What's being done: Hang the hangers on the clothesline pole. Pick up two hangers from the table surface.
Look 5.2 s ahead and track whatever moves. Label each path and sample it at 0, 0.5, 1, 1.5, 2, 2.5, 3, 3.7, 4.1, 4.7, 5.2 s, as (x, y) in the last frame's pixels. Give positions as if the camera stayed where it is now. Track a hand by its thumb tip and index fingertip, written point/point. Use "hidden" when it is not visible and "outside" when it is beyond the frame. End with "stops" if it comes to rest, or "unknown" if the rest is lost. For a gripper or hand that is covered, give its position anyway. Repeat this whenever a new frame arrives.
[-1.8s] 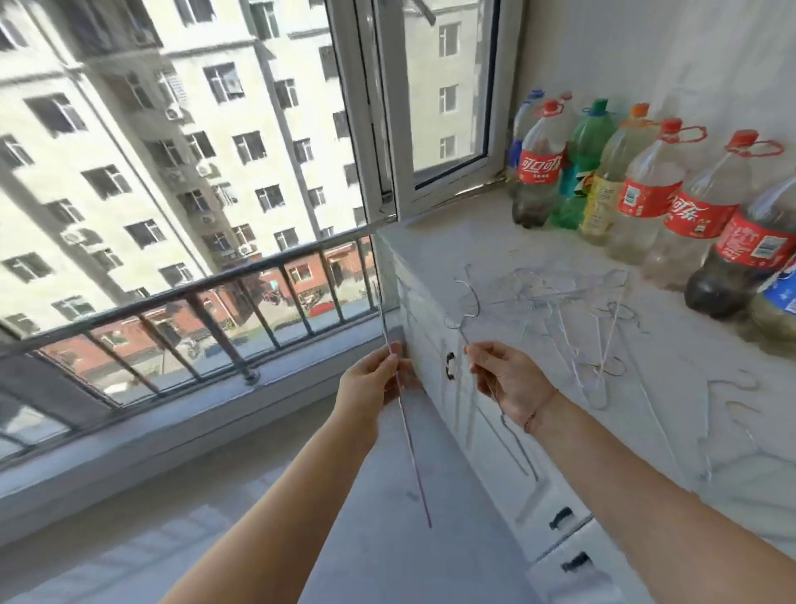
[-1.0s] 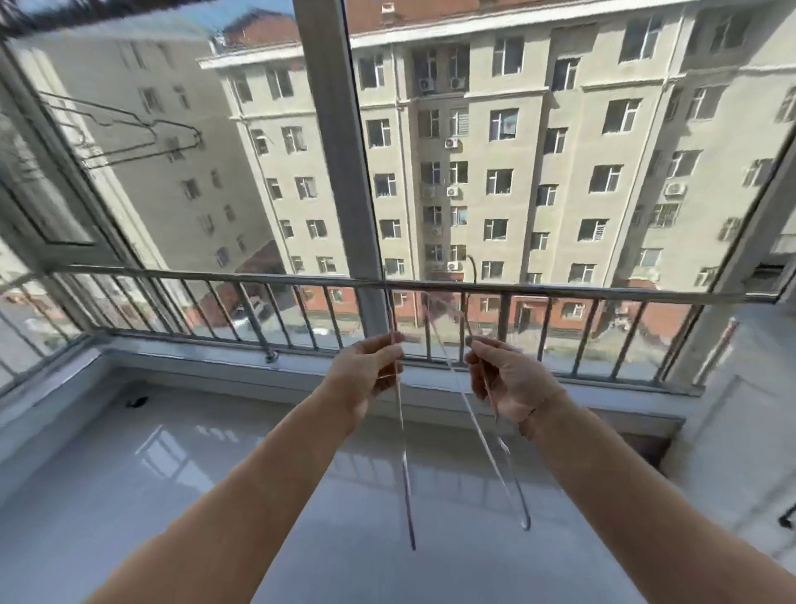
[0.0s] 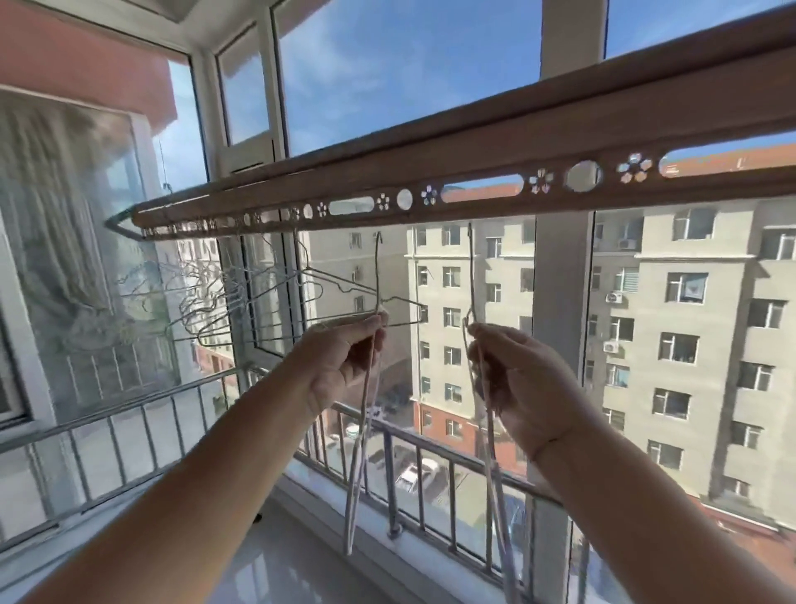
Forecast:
pale pink wire hanger: (363, 430) (309, 339) (310, 337) (311, 337) (312, 351) (312, 351) hidden hidden hidden hidden hidden
light pink wire hanger: (493, 448) (371, 355) (359, 353) (369, 354) (385, 352) (385, 352) hidden hidden hidden hidden hidden
left hand: (382, 324)/(390, 324) (346, 267)/(357, 269) (359, 277)/(367, 279) (340, 288)/(347, 294) (356, 498)/(373, 482) outside/(507, 587) outside unknown
right hand: (466, 330)/(466, 334) (392, 271)/(388, 272) (395, 284)/(392, 287) (415, 301)/(412, 308) (419, 467)/(447, 453) outside/(626, 560) outside unknown

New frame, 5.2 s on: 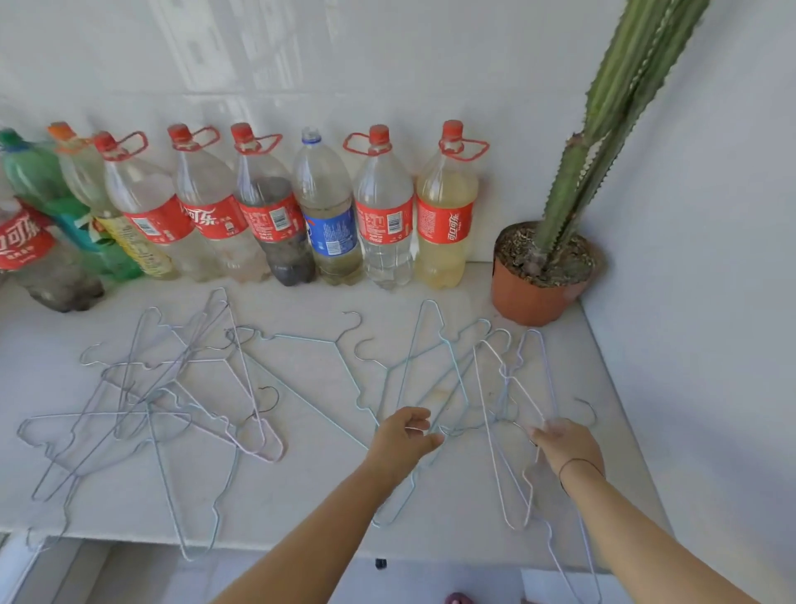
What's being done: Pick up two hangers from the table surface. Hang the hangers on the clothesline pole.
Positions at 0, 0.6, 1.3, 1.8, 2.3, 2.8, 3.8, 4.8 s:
lavender wire hanger: (547, 461) (547, 461) (548, 453) (560, 454) (548, 474) (520, 540) outside hidden
pinkish white wire hanger: (507, 430) (552, 410) (560, 405) (570, 406) (563, 394) (551, 444) outside hidden
left hand: (443, 435)/(432, 417) (450, 437)/(442, 424) (503, 441)/(503, 441) (532, 433)/(532, 428) (510, 422)/(515, 413) (478, 473)/(486, 465) outside unknown
right hand: (533, 428)/(544, 446) (567, 395)/(561, 395) (572, 390)/(564, 393) (583, 394)/(576, 396) (574, 370)/(567, 374) (577, 415)/(572, 423) outside unknown

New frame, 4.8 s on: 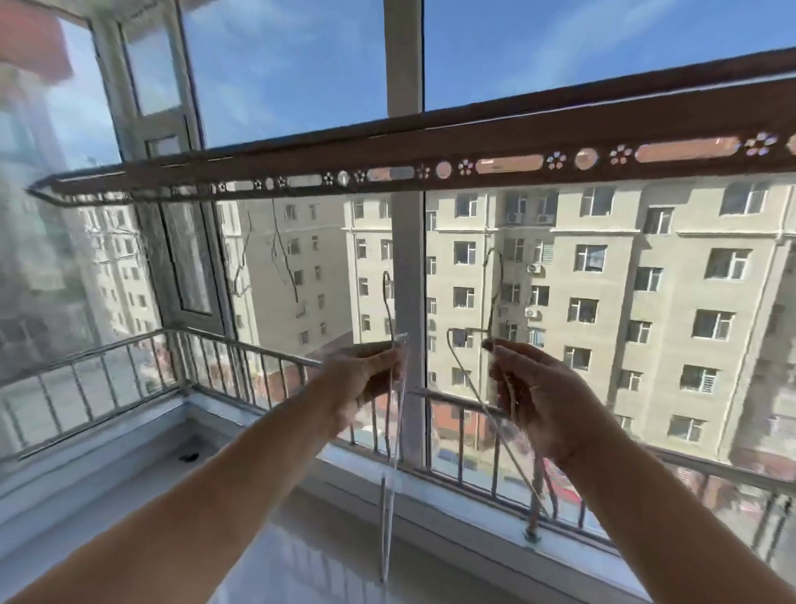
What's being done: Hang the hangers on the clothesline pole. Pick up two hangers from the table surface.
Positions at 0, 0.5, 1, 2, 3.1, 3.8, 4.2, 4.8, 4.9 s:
lavender wire hanger: (392, 442) (293, 318) (298, 275) (296, 268) hidden hidden hidden hidden hidden
pinkish white wire hanger: (500, 411) (321, 292) (327, 257) (334, 257) (343, 262) hidden hidden hidden hidden
left hand: (398, 357)/(404, 352) (295, 246)/(303, 247) (297, 223)/(304, 225) (298, 241)/(307, 250) (390, 415)/(414, 426) outside outside outside outside
right hand: (490, 355)/(482, 344) (342, 262)/(337, 257) (337, 235)/(330, 231) (362, 244)/(352, 253) (462, 399)/(488, 405) outside outside outside outside

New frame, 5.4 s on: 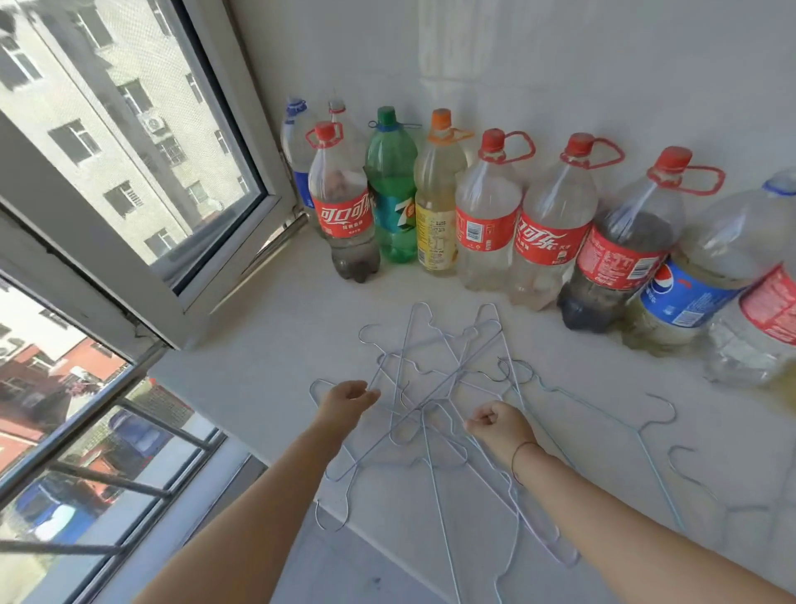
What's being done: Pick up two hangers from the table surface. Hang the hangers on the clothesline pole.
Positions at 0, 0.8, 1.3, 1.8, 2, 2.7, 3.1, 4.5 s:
pale lilac wire hanger: (404, 386) (410, 386) (387, 377) (362, 402) (342, 430) outside hidden hidden
pink wire hanger: (498, 417) (494, 419) (498, 421) (519, 421) (506, 429) outside hidden hidden
left hand: (379, 393)/(370, 386) (392, 364)/(388, 378) (397, 336)/(412, 344) (356, 355)/(374, 360) (346, 380)/(363, 384) outside unknown
right hand: (464, 424)/(472, 420) (454, 414)/(460, 407) (460, 405)/(466, 402) (495, 376)/(493, 372) (502, 386)/(497, 378) (335, 555)/(317, 551) unknown

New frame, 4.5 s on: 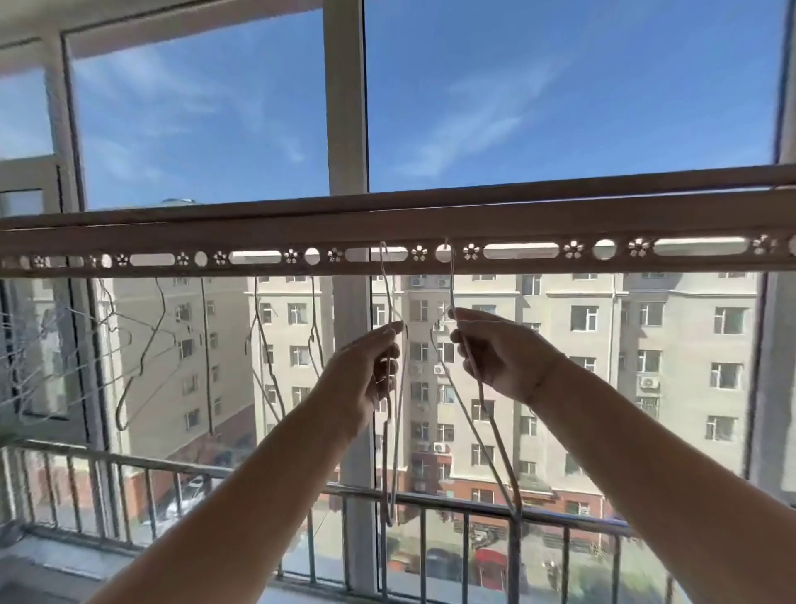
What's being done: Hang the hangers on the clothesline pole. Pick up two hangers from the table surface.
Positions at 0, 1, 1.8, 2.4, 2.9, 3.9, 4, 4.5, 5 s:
pale lilac wire hanger: (393, 411) (378, 392) (365, 359) stops
pink wire hanger: (475, 405) (456, 366) stops
left hand: (393, 335)/(407, 330) (367, 350)/(381, 359) outside/(481, 599) outside outside outside outside outside outside
right hand: (452, 329)/(442, 312) (451, 336)/(447, 336) (536, 564)/(538, 524) outside outside outside outside outside outside

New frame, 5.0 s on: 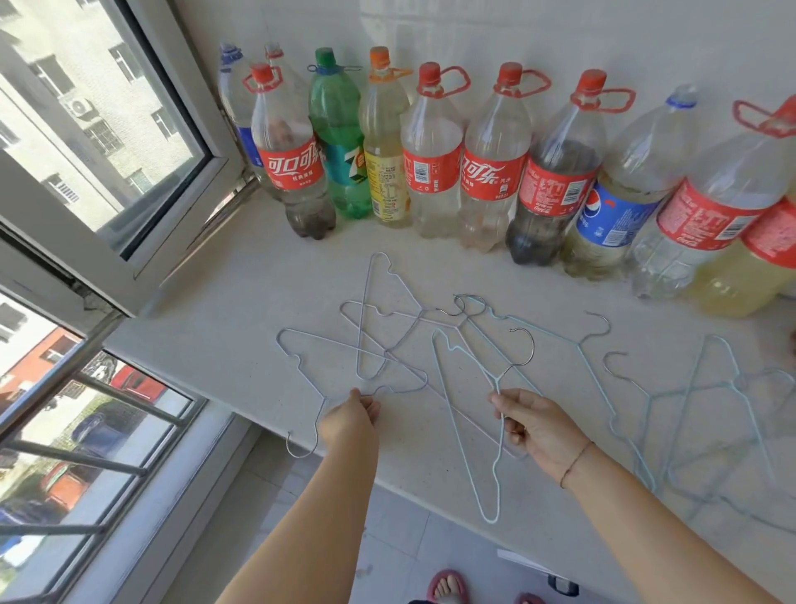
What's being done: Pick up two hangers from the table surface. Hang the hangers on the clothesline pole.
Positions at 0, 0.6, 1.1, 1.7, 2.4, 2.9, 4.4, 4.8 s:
lavender blue wire hanger: (346, 370) (333, 389) (301, 506) hidden hidden hidden hidden hidden
light blue wire hanger: (473, 417) (487, 414) (479, 467) hidden hidden hidden hidden hidden
left hand: (359, 391)/(368, 399) (339, 388)/(338, 382) (289, 550)/(285, 520) unknown
right hand: (491, 398)/(491, 401) (482, 402)/(474, 390) (464, 446)/(441, 436) unknown

